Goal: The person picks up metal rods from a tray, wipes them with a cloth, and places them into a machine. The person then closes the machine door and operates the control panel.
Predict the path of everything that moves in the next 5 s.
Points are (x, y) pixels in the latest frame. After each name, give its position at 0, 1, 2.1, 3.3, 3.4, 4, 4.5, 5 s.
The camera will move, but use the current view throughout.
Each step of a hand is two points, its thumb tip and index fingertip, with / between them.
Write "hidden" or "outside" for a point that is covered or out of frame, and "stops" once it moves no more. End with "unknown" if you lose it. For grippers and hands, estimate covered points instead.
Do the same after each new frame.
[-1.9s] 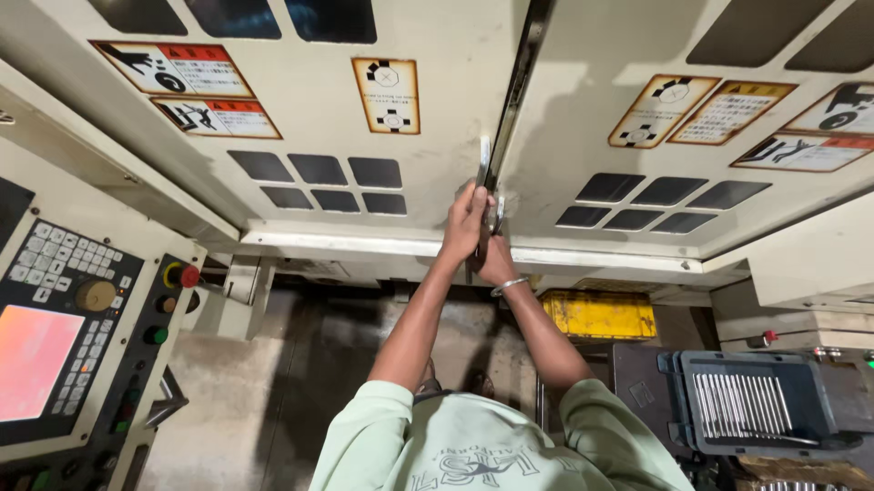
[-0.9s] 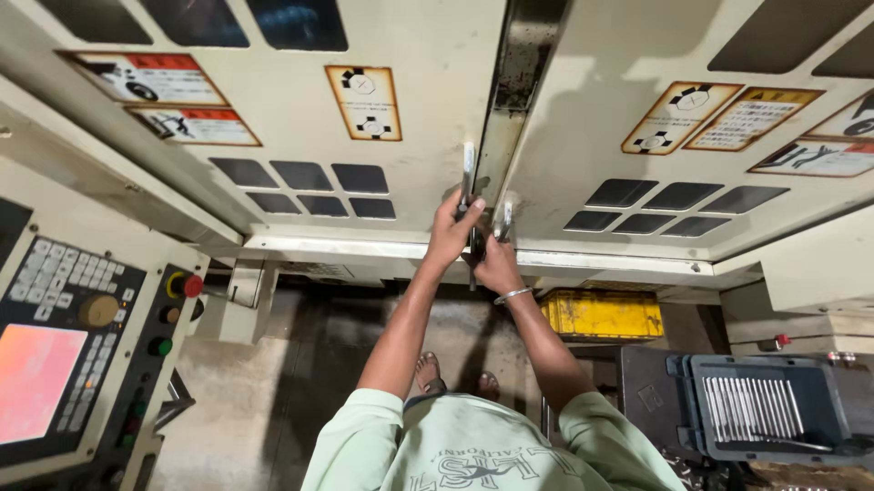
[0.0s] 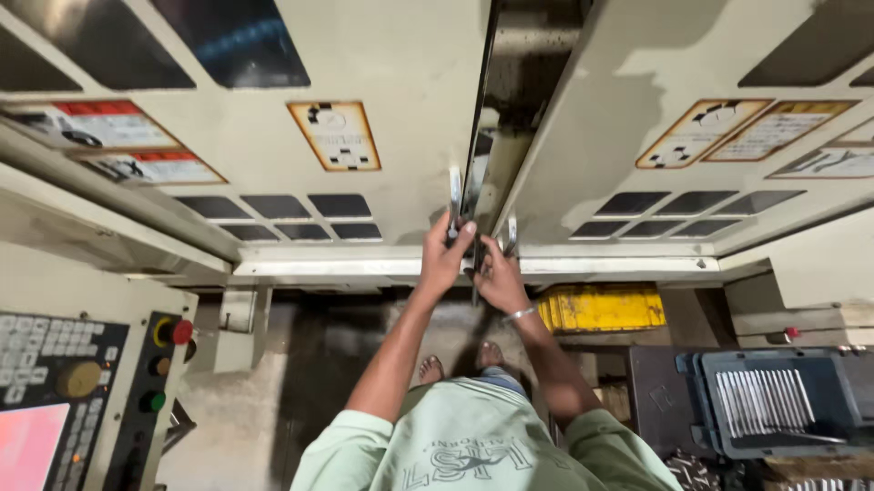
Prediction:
cream sliding machine door with windows: (246, 142) (255, 152) (260, 153) (248, 161) (247, 161) (244, 156) (248, 153) (250, 150)
cream sliding machine door with windows: (739, 132) (732, 141) (727, 146) (716, 157) (715, 157) (707, 155) (707, 149) (707, 146)
shiny metal rod: (477, 284) (474, 298) (464, 306) hidden hidden hidden hidden hidden
left hand: (472, 224)/(467, 227) (482, 232)/(475, 232) (490, 235)/(480, 237) (485, 237)/(475, 241) (485, 236)/(474, 241) stops
right hand: (474, 272)/(479, 236) (468, 277)/(464, 249) (455, 283)/(454, 258) (451, 280)/(449, 257) (450, 279)/(449, 257) stops

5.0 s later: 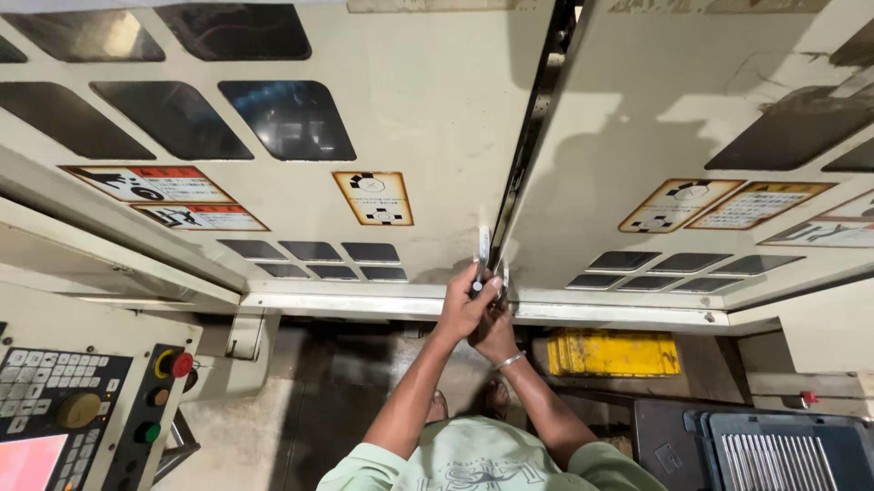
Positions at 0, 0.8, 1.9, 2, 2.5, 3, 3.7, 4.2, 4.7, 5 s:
cream sliding machine door with windows: (289, 200) (293, 198) (295, 194) (294, 195) (295, 194) (296, 193) (293, 195) (296, 191) (299, 184) (304, 179)
cream sliding machine door with windows: (717, 207) (713, 205) (713, 200) (714, 199) (713, 198) (713, 197) (711, 198) (714, 194) (718, 183) (723, 177)
shiny metal rod: (477, 288) (477, 287) (477, 285) (477, 285) (478, 284) (478, 285) (478, 284) (478, 282) (482, 275) (488, 272)
right hand: (467, 315)/(464, 295) (466, 314)/(465, 293) (466, 314)/(465, 292) (466, 315)/(467, 292) (465, 314)/(465, 292) (466, 313)/(467, 291) (469, 315)/(468, 293) (471, 316)/(473, 288) (479, 307)/(484, 272) (480, 300)/(486, 263)

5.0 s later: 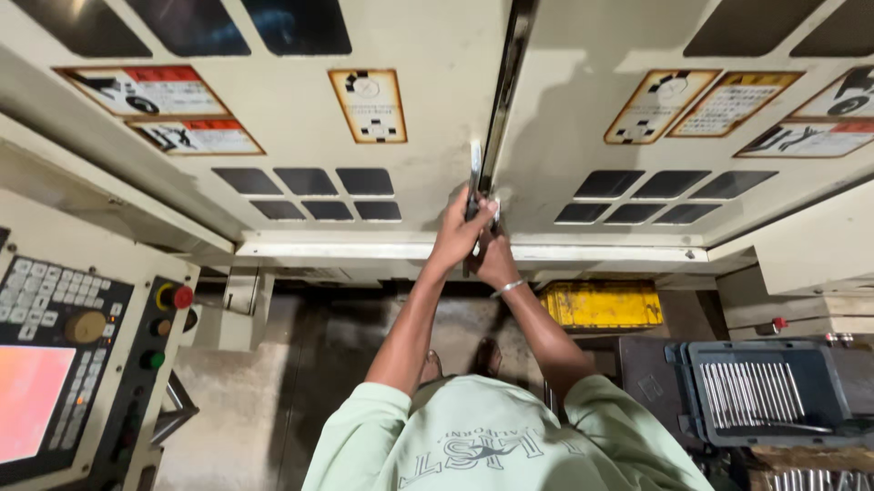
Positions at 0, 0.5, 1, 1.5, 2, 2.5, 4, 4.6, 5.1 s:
cream sliding machine door with windows: (289, 112) (290, 105) (290, 118) (286, 131) (285, 140) (287, 138) (291, 136) (295, 135) (298, 132)
cream sliding machine door with windows: (695, 106) (697, 99) (703, 114) (709, 133) (713, 144) (711, 145) (712, 143) stops
shiny metal rod: (472, 207) (474, 207) (476, 217) (481, 226) (485, 232) (484, 229) stops
left hand: (495, 204)/(482, 207) (498, 203)/(484, 205) (499, 212)/(487, 208) (503, 222)/(489, 210) (506, 230)/(491, 214) (506, 228)/(492, 211) stops
right hand: (466, 242)/(471, 204) (463, 240)/(468, 206) (460, 247)/(473, 208) (457, 259)/(467, 225) (456, 267)/(465, 238) (457, 267)/(466, 236) (459, 264)/(465, 240) (458, 264)/(466, 238) (457, 258)/(466, 232)

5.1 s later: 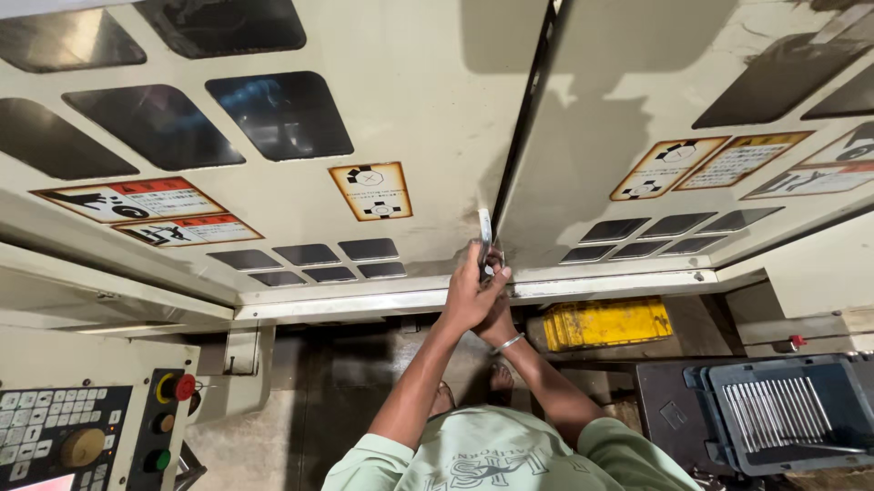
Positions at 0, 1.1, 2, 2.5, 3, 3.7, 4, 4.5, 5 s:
cream sliding machine door with windows: (284, 199) (281, 195) (282, 191) (296, 187) (302, 190) (298, 195) (297, 196) (302, 190) (303, 192)
cream sliding machine door with windows: (703, 164) (698, 159) (698, 154) (715, 153) (722, 158) stops
right hand: (458, 300)/(464, 272) (458, 300)/(466, 271) (462, 301)/(472, 262) (466, 300)/(478, 264) (463, 298)/(485, 262) (464, 291)/(484, 263) (464, 288)/(485, 259) (466, 285)/(474, 262) (470, 278)/(477, 257)

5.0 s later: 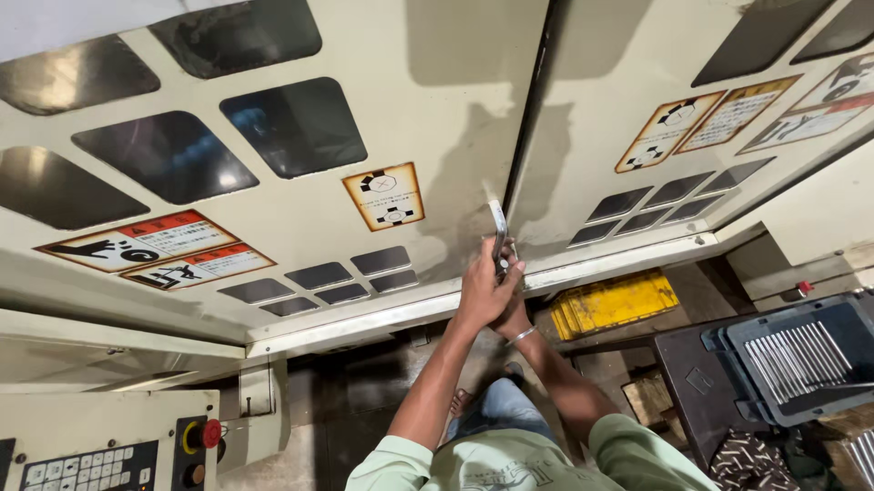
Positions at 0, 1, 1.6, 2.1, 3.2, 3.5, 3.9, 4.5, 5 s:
cream sliding machine door with windows: (295, 215) (296, 213) (296, 213) (302, 216) (288, 223) (271, 229) (265, 229) (259, 224) (253, 223)
cream sliding machine door with windows: (699, 123) (697, 123) (699, 123) (702, 124) (695, 128) (679, 133) (669, 130) (653, 126) (643, 124)
shiny metal rod: (503, 266) (503, 264) (504, 265) (506, 265) (499, 268) (490, 268) (482, 271) (473, 270) (469, 268)
left hand: (521, 264)/(508, 240) (520, 262)/(507, 238) (521, 262)/(508, 238) (523, 265)/(509, 242) (518, 262)/(503, 242) (509, 260)/(495, 245) (497, 256)/(487, 256) (488, 250)/(479, 254) (481, 249)/(474, 249)
right hand: (472, 278)/(475, 255) (494, 267)/(479, 250) (492, 263)/(471, 251) (496, 256)/(475, 254) (465, 297)/(476, 267) (465, 304)/(465, 282) (462, 305)/(461, 272) (461, 310)/(455, 282) (455, 307)/(447, 281)

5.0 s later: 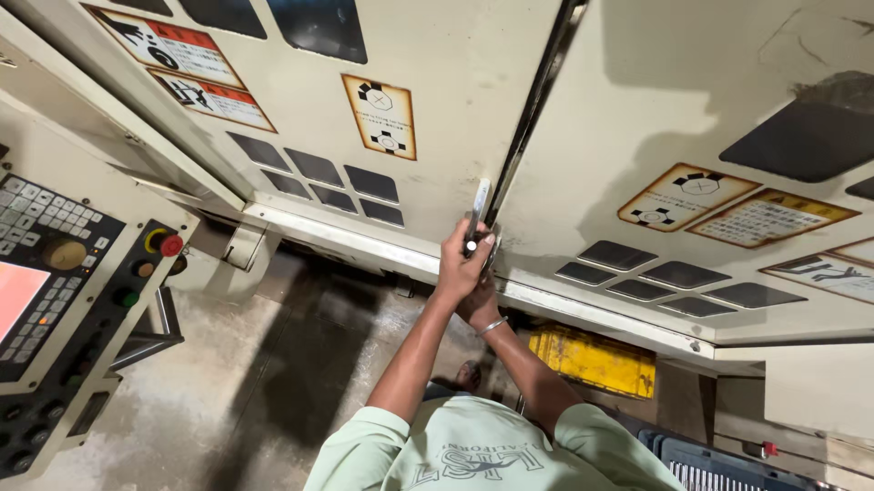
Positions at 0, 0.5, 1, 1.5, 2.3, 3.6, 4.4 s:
cream sliding machine door with windows: (305, 101) (298, 99) (294, 99) (300, 98) (329, 112) (323, 109) (195, 105)
cream sliding machine door with windows: (724, 209) (714, 206) (706, 203) (710, 206) (760, 228) (757, 220) outside
shiny metal rod: (470, 247) (466, 245) (462, 243) (466, 242) (484, 254) (477, 249) (323, 235)
shiny metal rod: hidden hidden hidden hidden hidden (475, 288) (609, 298)
left hand: (490, 237)/(484, 233) (487, 235)/(481, 232) (485, 235)/(480, 230) (487, 236)/(483, 231) (506, 253)/(501, 245) (500, 251)/(498, 252) (306, 188)/(315, 191)
right hand: (445, 278)/(451, 250) (441, 281)/(446, 252) (439, 283)/(440, 255) (443, 280)/(447, 249) (456, 281)/(471, 255) (474, 282)/(477, 256) (603, 299)/(634, 283)

